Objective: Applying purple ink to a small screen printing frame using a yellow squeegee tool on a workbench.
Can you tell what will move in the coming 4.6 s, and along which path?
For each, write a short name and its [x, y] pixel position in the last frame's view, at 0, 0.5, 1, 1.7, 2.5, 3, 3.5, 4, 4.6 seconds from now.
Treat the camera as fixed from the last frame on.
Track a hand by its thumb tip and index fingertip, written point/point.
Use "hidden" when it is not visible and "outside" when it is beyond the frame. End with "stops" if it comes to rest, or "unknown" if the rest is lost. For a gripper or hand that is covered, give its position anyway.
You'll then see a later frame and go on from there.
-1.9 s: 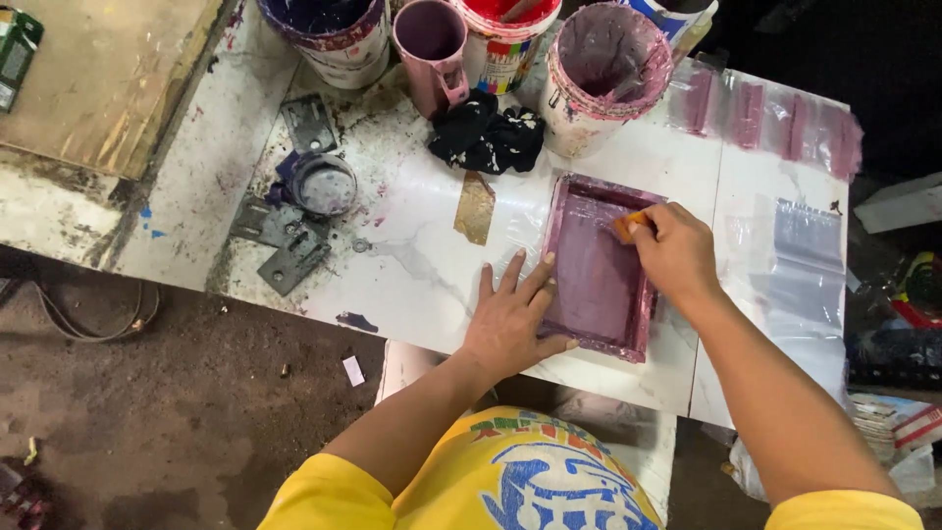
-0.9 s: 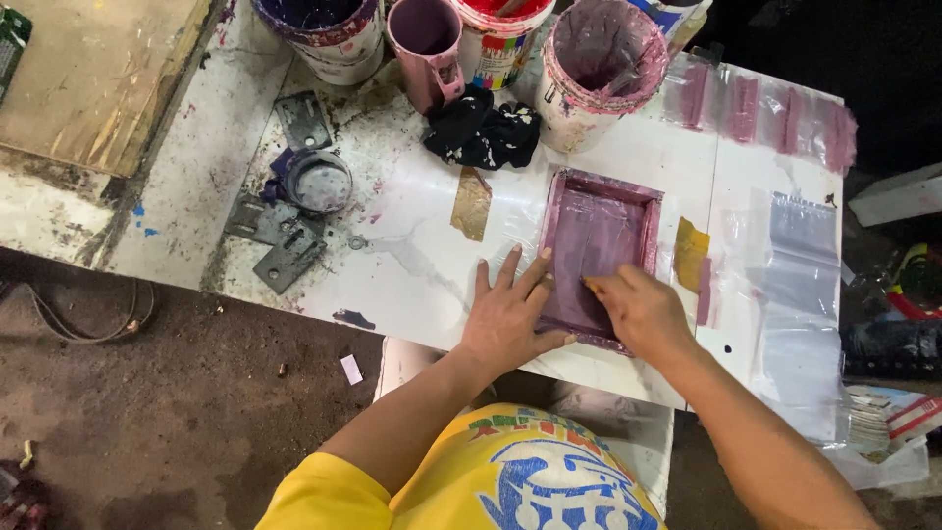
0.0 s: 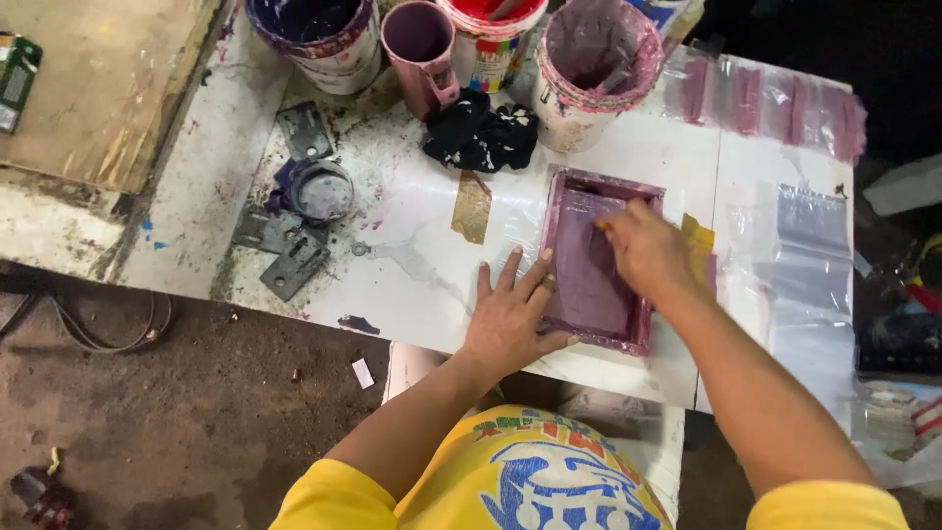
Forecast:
small yellow squeegee: [603, 222] [613, 279] [597, 194] [584, 278] [599, 237] [607, 262] [592, 237] [609, 268] [599, 245]
right hand: [606, 233]/[609, 232] [614, 286]/[611, 281] [600, 198]/[603, 197] [593, 286]/[584, 280] [598, 241]/[598, 238] [606, 268]/[605, 261] [593, 243]/[591, 238] [604, 270]/[603, 267] [601, 254]/[600, 249]

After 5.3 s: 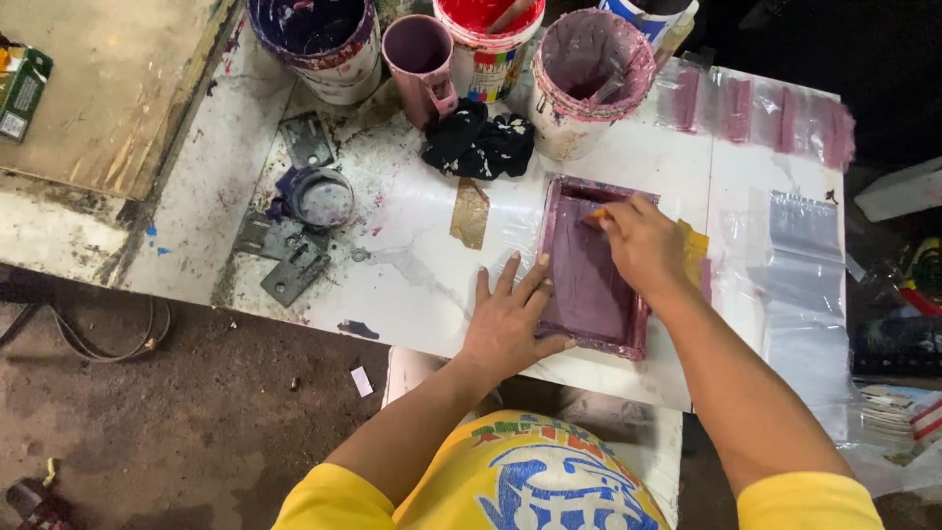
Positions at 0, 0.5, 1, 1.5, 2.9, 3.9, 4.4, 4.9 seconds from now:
small yellow squeegee: [598, 216] [584, 290] [605, 220] [589, 287] [582, 311] [584, 302] [607, 215] [588, 306]
left hand: [573, 340]/[550, 285] [572, 340]/[548, 284] [575, 340]/[549, 285] [574, 341]/[548, 285] [578, 306]/[550, 282] [561, 312]/[549, 282] stops
right hand: [601, 218]/[604, 215] [590, 301]/[581, 295] [612, 226]/[614, 220] [596, 298]/[591, 290] [598, 319]/[595, 324] [592, 313]/[589, 305] [607, 223]/[610, 217] [600, 316]/[593, 311]

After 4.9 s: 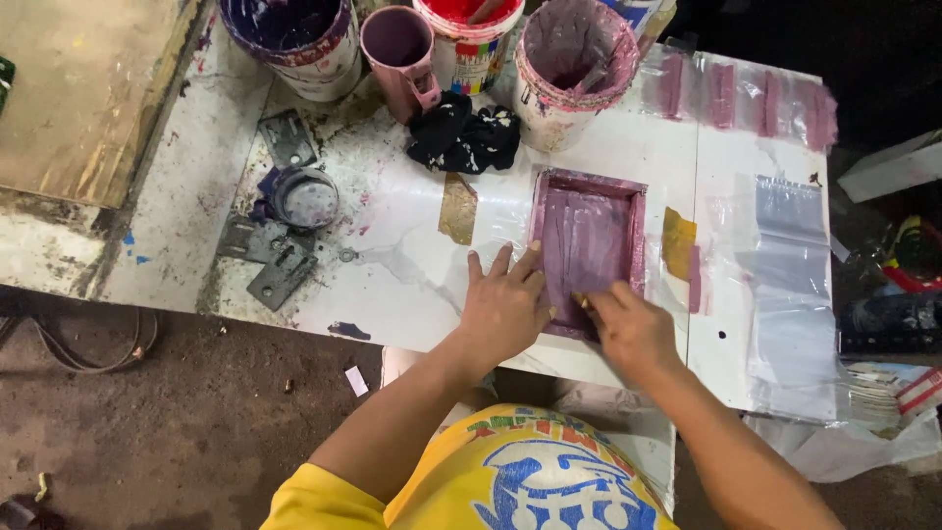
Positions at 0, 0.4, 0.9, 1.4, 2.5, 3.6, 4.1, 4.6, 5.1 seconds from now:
small yellow squeegee: [581, 300] [577, 201] [569, 275] [591, 207] [586, 301] [588, 278] [598, 224] [587, 254] [581, 227]
right hand: [593, 310]/[587, 305] [579, 206]/[580, 200] [582, 275]/[578, 283] [596, 209]/[596, 205] [599, 299]/[594, 303] [592, 284]/[590, 282] [598, 231]/[600, 228] [591, 256]/[590, 253] [585, 236]/[582, 231]

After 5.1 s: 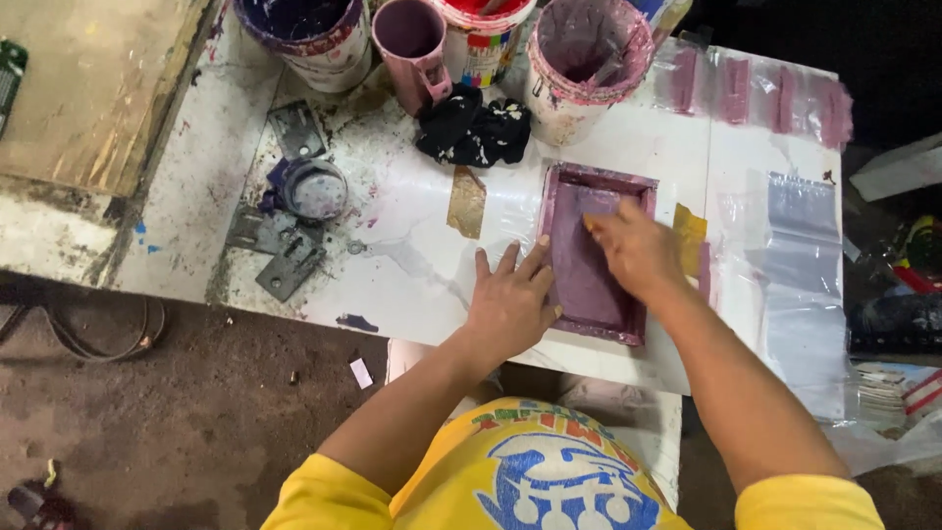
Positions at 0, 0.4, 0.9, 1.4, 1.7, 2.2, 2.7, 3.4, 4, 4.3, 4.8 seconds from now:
small yellow squeegee: [590, 222] [582, 291] [587, 207] [583, 302] [608, 223] [589, 273] [605, 236] [589, 283] [600, 195] [590, 254] [597, 274]
left hand: [555, 309]/[549, 272] [555, 309]/[549, 273] [556, 311]/[550, 276] [558, 310]/[549, 275] [558, 310]/[549, 275] [557, 309]/[548, 274] [559, 314]/[550, 275] [560, 322]/[549, 273] [557, 323]/[550, 278] [559, 320]/[549, 275] [575, 317]/[550, 273]
right hand: [594, 231]/[591, 226] [596, 304]/[587, 294] [590, 213]/[588, 208] [601, 311]/[590, 311] [609, 228]/[613, 223] [598, 284]/[590, 277] [608, 241]/[612, 237] [601, 295]/[591, 287] [604, 200]/[606, 195] [594, 263]/[587, 257] [598, 281]/[597, 275]

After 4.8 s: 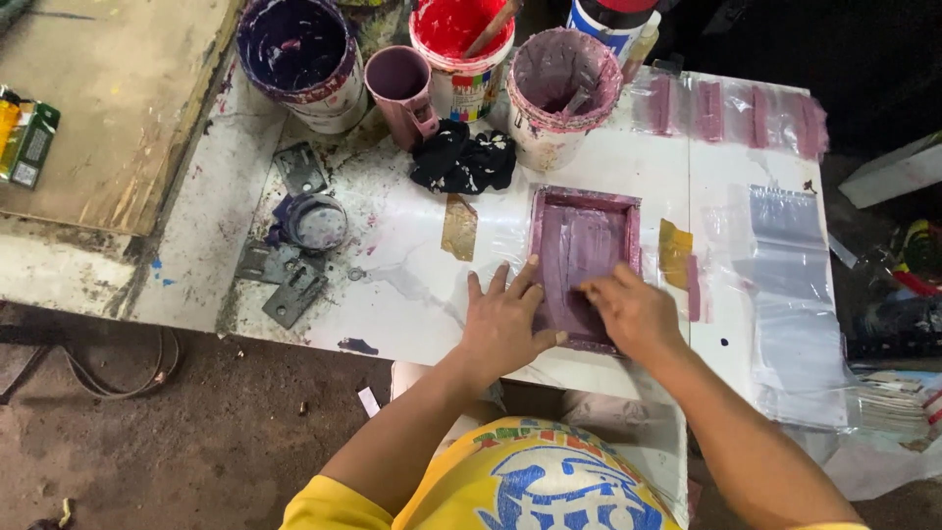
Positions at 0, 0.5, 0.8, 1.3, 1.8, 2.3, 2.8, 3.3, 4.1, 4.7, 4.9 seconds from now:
small yellow squeegee: [586, 290] [577, 245] [572, 312] [583, 222] [567, 298] [596, 287] [590, 246] [590, 285] [578, 318] [599, 212] [591, 226]
left hand: [567, 333]/[540, 291] [556, 338]/[541, 270] [555, 338]/[537, 258] stops
right hand: [587, 296]/[587, 291] [579, 256]/[581, 250] [583, 322]/[582, 321] [586, 227]/[588, 223] [580, 302]/[576, 305] [606, 290]/[601, 294] [591, 255]/[590, 249] [593, 290]/[592, 289] [592, 328]/[585, 328] [604, 218]/[609, 211] [591, 235]/[594, 228]

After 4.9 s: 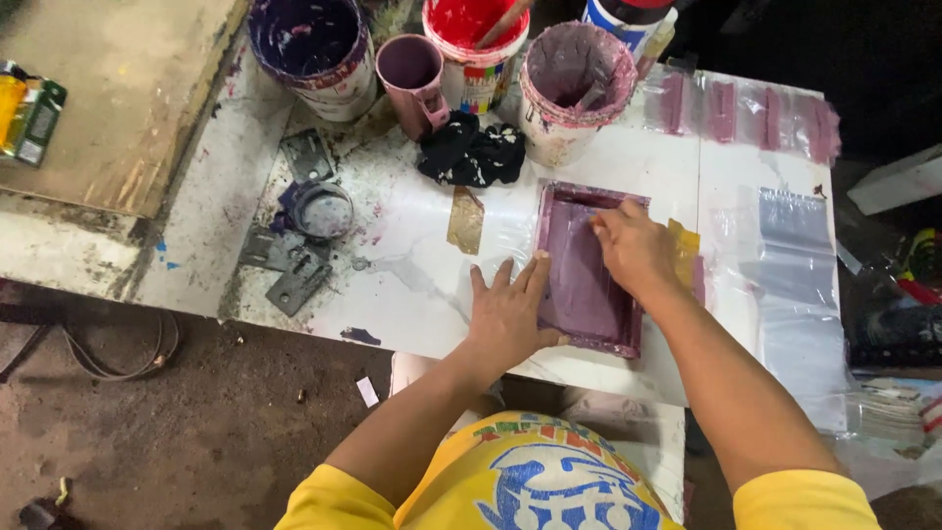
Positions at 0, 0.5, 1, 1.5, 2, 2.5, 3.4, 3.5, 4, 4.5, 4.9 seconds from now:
small yellow squeegee: [598, 222] [581, 305] [598, 221] [586, 318] [589, 211] [570, 275] [594, 235] [593, 260] [594, 292] [593, 227] [579, 312]
right hand: [598, 232]/[601, 225] [591, 313]/[589, 309] [601, 228]/[602, 219] [593, 325]/[594, 323] [590, 213]/[591, 210] [580, 281]/[576, 282] [593, 243]/[594, 236] [591, 266]/[589, 262] [592, 297]/[591, 291] [592, 237]/[594, 231] [593, 317]/[590, 319]

